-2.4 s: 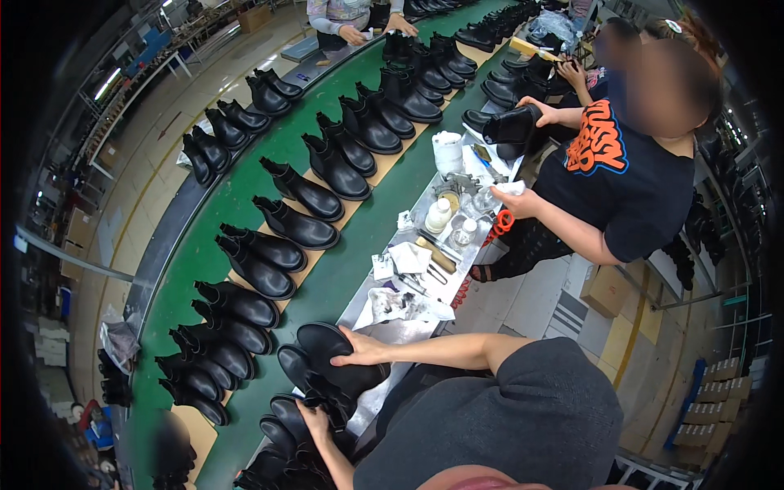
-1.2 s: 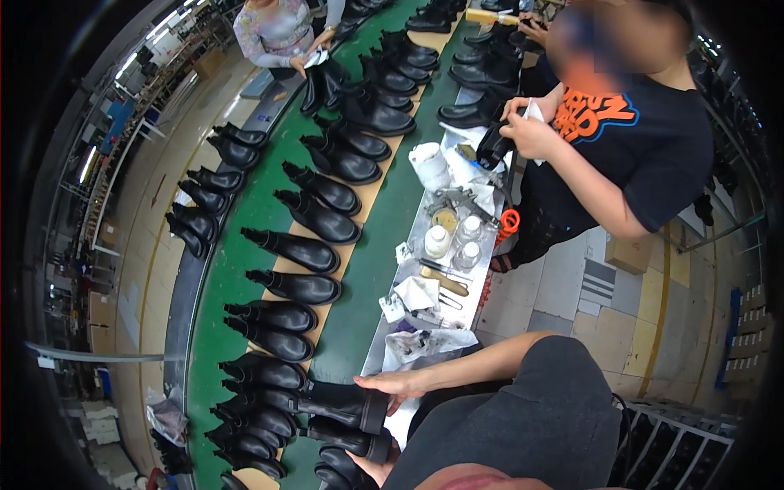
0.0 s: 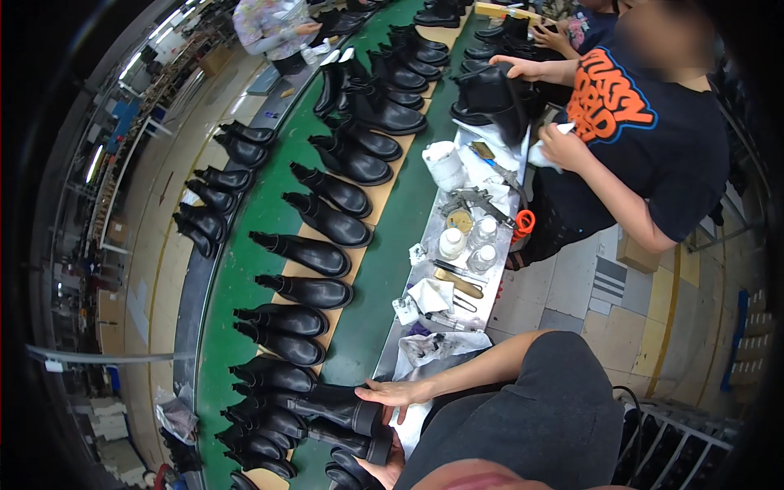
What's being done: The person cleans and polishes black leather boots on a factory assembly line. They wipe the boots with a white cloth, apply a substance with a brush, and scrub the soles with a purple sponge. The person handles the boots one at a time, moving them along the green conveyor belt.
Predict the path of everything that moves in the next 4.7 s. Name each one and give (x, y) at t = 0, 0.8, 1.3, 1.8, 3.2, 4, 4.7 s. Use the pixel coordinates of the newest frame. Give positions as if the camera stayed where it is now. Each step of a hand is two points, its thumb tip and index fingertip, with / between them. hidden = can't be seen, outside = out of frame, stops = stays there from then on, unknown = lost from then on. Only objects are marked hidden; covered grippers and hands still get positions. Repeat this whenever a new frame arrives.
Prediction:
black leather ankle boot: (347, 441) (346, 439) (354, 443) (313, 403) (376, 429) (361, 463) (380, 475)
black leather ankle boot: (333, 408) (333, 405) (340, 408) (311, 381) (382, 451) (405, 395) (408, 439)
left hand: (351, 439)/(364, 426) (349, 437)/(363, 421) (353, 447)/(364, 430) (312, 426)/(330, 404) (360, 434)/(371, 431) (346, 467)/(334, 441) (347, 462)/(339, 435)
right hand: (356, 389)/(370, 383) (355, 389)/(371, 380) (358, 393)/(374, 379) (327, 361)/(334, 382) (465, 385)/(444, 356) (412, 377)/(387, 366) (361, 434)/(383, 425)

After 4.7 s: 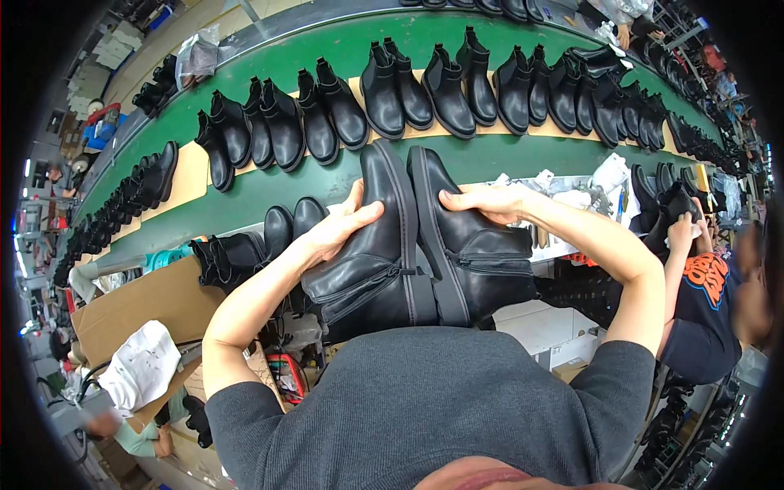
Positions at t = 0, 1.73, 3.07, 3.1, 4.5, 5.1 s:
black leather ankle boot: (374, 251) (356, 228) (359, 197) stops
black leather ankle boot: (468, 245) (444, 198) (396, 206) (399, 206) (437, 206) (420, 171)
purple sponge: hidden hidden hidden hidden (402, 133) (403, 203)
large stained white cloth: hidden hidden (527, 205) (530, 204) (526, 187) (526, 187)
left hand: (381, 202)/(370, 185) (363, 202)/(335, 186) (332, 151)/(361, 146) (334, 152)/(363, 146) (389, 146)/(415, 144) (370, 144)/(403, 142)
right hand: (441, 195)/(434, 217) (485, 145)/(458, 141) (542, 219)/(543, 217) (547, 220)/(548, 219) (401, 138)/(416, 140) (400, 207)/(414, 203)

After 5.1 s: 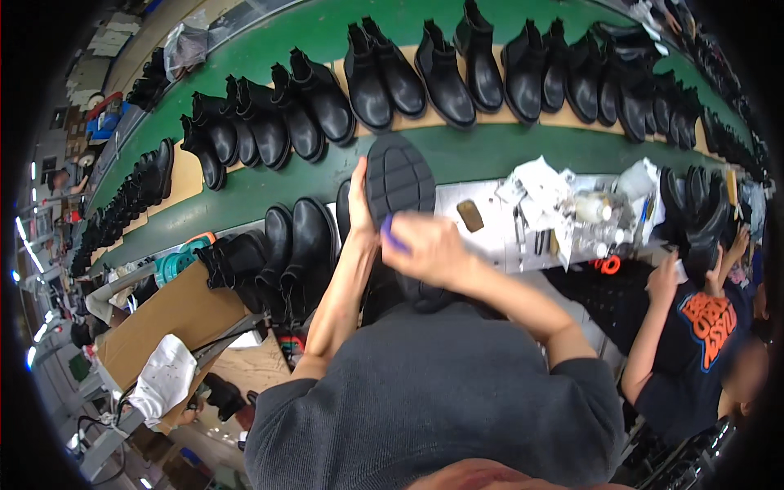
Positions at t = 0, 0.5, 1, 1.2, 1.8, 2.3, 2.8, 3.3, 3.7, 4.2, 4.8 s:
black leather ankle boot: (345, 211) (345, 211) (345, 211) (355, 246) (328, 254) (368, 279) (382, 273) (381, 253) (417, 233) (459, 286) (490, 282)
black leather ankle boot: (404, 211) (430, 247) (414, 240) (438, 201) stops
purple sponge: (392, 233) (376, 176) (479, 208) (490, 203) (365, 229) (336, 210) (361, 177) (415, 272) (388, 268) (430, 207) (513, 151)
left hand: (357, 160)/(395, 154) (379, 162)/(412, 156) (439, 172)/(415, 153) (369, 185)/(337, 164) (314, 240)/(335, 198) (350, 260)/(368, 218) (363, 258)/(377, 218) (361, 256)/(374, 218) (378, 245)/(393, 208) (401, 231)/(417, 196) (418, 227)/(428, 194)
right hand: (388, 238)/(403, 233) (371, 187)/(388, 180) (474, 220)/(489, 207) (477, 213)/(497, 202) (368, 252)/(377, 232) (322, 216)/(347, 215) (345, 170)/(373, 182) (406, 261)/(427, 274) (377, 270)/(399, 270) (421, 201)/(446, 214) (507, 147)/(518, 167)

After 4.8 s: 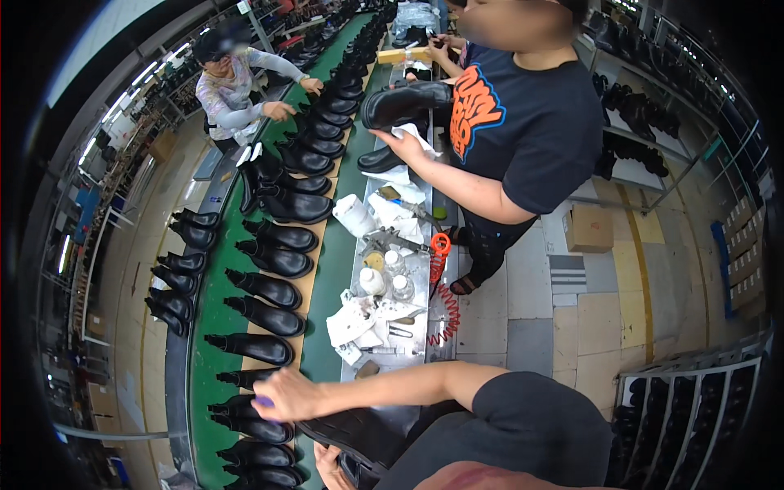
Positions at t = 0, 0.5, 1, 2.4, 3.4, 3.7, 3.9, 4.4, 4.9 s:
black leather ankle boot: (358, 431) (353, 428) (352, 439) (356, 431) outside outside outside (354, 471) (337, 470)
black leather ankle boot: (334, 420) (334, 420) (334, 420) (334, 420) (334, 420) (357, 436) (374, 419) (350, 442) (341, 448)
purple sponge: (263, 402) (276, 388) (293, 415) (263, 390) (356, 381) stops
left hand: (340, 444)/(328, 424) (343, 441)/(330, 420) (339, 441)/(328, 421) (344, 434)/(331, 416) outside outside outside (339, 457)/(304, 459) (368, 461)/(367, 470)
right hand: (258, 407)/(276, 398) (267, 395)/(287, 387) (290, 419)/(307, 414) (268, 402)/(278, 394) (354, 397)/(345, 374) (369, 454)/(345, 420) (374, 399)/(360, 393) (354, 426)/(338, 429) (348, 424)/(334, 415)

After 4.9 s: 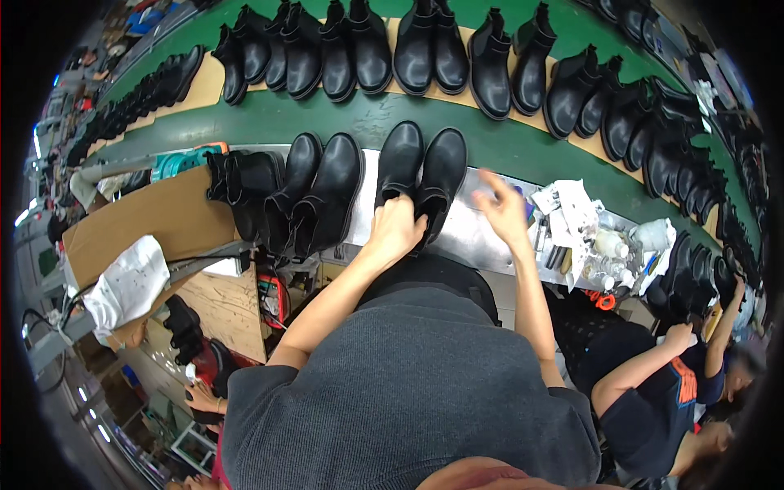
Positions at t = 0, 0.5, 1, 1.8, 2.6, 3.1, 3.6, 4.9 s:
black leather ankle boot: (398, 169) (396, 190) (391, 175) (403, 165) (173, 27) (194, 60) hidden hidden
black leather ankle boot: (440, 181) (433, 192) (476, 184) (445, 179) (198, 28) (210, 53) hidden hidden
black leather Chelsea boot: (230, 66) (230, 66) (230, 66) (230, 66) (230, 66) (237, 66) (233, 15) (477, 181)
black leather Chelsea boot: (252, 45) (252, 45) (252, 45) (252, 45) (252, 45) (254, 51) (207, 18) (422, 205)
left hand: (424, 219)/(405, 213) (426, 163)/(392, 117) (422, 135)/(401, 99) (408, 222)/(402, 220) (173, 51)/(171, 48) (247, 27)/(234, 39) (202, 23)/(197, 29) (360, 150)/(401, 165)
right hand: (475, 194)/(481, 172) (420, 160)/(475, 136) (468, 140)/(482, 110) (455, 173)/(467, 169) unknown

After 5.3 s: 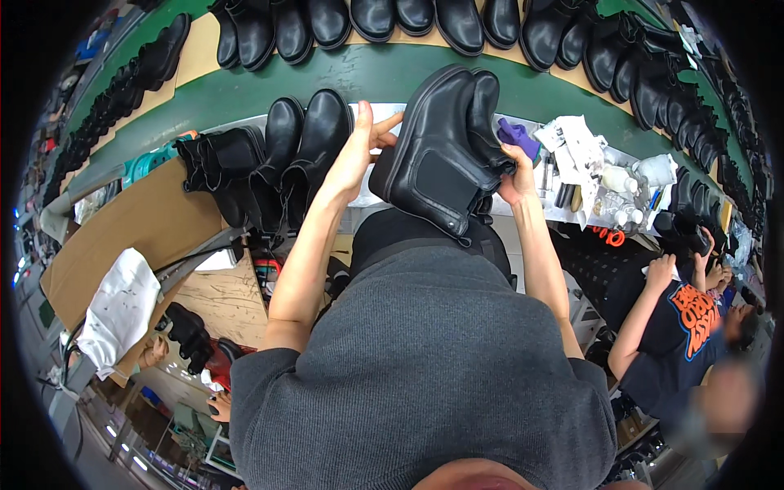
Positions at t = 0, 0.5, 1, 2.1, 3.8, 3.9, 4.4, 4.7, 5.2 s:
black leather Chelsea boot: (486, 122) (440, 105) (437, 107) (423, 196) (427, 199) (426, 199) (423, 198) (427, 201) (431, 199)
black leather Chelsea boot: (431, 153) (398, 175) (400, 88) (386, 116) stops
small stained white rag: hidden hidden hidden (547, 139) (450, 113) (449, 113) (444, 115) (453, 112) (454, 111)
thin touch-up brush: hidden hidden hidden (543, 174) (500, 189) (502, 190) (503, 203) (499, 189) (503, 190)
left hand: (362, 103)/(401, 120) (410, 98)/(449, 115) (384, 110)/(416, 125) (493, 134)/(487, 126) (471, 117)/(462, 129) (470, 117)/(462, 129) (465, 116)/(455, 129) (474, 116)/(463, 126) (477, 118)/(465, 127)
right hand: (505, 143)/(485, 131) (517, 98)/(490, 91) (483, 123)/(486, 92) (539, 180)/(548, 178) (519, 207)/(515, 192) (521, 211)/(519, 194) (519, 226)/(520, 205) (513, 211)/(511, 191) (518, 208)/(517, 190)

